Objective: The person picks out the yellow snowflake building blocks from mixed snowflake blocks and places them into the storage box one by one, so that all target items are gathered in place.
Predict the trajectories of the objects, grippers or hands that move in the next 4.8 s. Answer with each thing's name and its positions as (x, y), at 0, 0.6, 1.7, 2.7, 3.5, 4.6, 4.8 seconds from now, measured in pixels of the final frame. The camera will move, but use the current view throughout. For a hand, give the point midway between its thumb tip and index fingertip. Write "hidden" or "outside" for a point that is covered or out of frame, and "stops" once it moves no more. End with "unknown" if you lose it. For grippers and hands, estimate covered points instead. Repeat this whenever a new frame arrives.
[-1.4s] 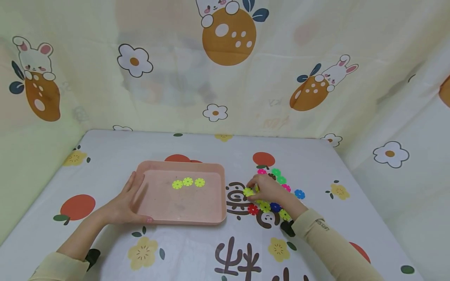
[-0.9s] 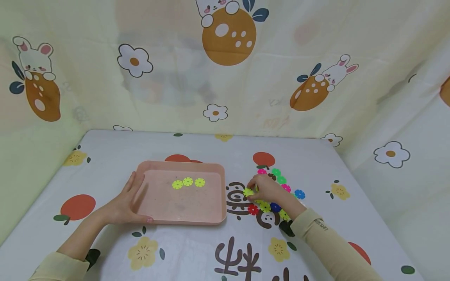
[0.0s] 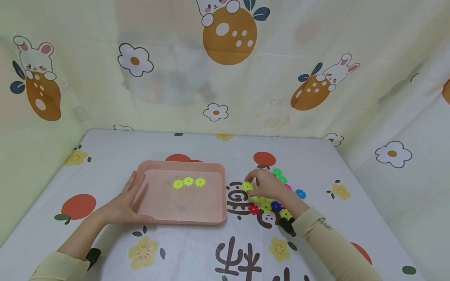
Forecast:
yellow snowflake block: (247, 187) (239, 181) (218, 176) (211, 181) stops
right hand: (252, 187) (244, 181) (224, 176) (219, 181) (221, 181) (239, 176) (242, 176)

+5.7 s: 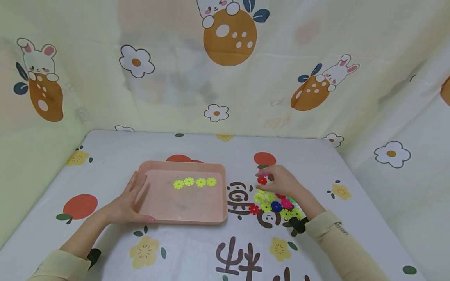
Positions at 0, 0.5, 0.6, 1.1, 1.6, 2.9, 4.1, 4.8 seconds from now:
yellow snowflake block: (261, 190) (261, 190) (261, 190) (261, 188) (261, 188) (259, 184) (223, 181) (199, 190)
right hand: (263, 181) (267, 185) (268, 186) (268, 188) (267, 188) (264, 185) (229, 182) (206, 191)

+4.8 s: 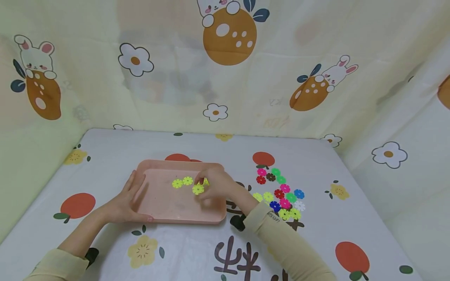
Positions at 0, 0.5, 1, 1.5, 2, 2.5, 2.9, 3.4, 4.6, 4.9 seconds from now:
yellow snowflake block: (198, 189) (188, 192) (178, 198) stops
right hand: (205, 190) (195, 193) (186, 198) (182, 199) (184, 196) (187, 194) (191, 193) (202, 191) (248, 194) (256, 194)

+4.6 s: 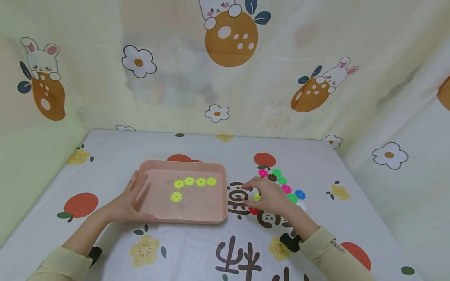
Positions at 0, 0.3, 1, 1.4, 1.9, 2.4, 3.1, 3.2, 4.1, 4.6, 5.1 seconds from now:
yellow snowflake block: (257, 197) (257, 197) (257, 197) (258, 198) (258, 198) (258, 198) (258, 194) (257, 192) (230, 187) (211, 185) (197, 190)
right hand: (250, 194) (257, 195) (263, 196) (263, 197) (263, 198) (263, 198) (263, 193) (262, 193) (236, 187) (218, 186) (204, 190)

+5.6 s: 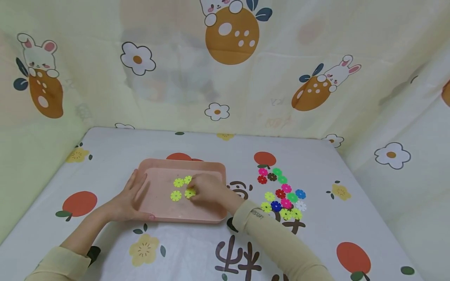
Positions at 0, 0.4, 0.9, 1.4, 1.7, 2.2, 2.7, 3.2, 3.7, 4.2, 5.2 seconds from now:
right hand: (198, 193) (195, 193) (194, 193) (200, 194) (203, 192) (220, 188) (240, 186) (255, 186) (265, 188) (272, 190) (273, 195)

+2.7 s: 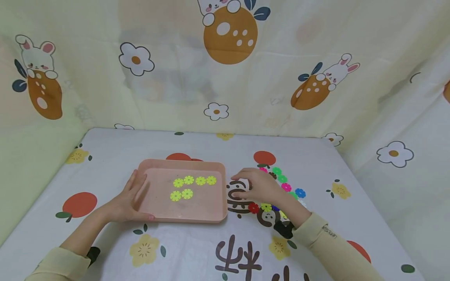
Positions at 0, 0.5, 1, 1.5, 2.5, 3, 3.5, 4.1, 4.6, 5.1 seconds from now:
yellow snowflake block: (269, 195) (269, 195) (269, 195) (269, 195) (269, 195) (269, 195) (269, 196) (269, 193) (265, 188) (255, 187)
right hand: (240, 186) (255, 186) (265, 188) (271, 190) (273, 195) (274, 195) (274, 196) (273, 193) (270, 189) (260, 187)

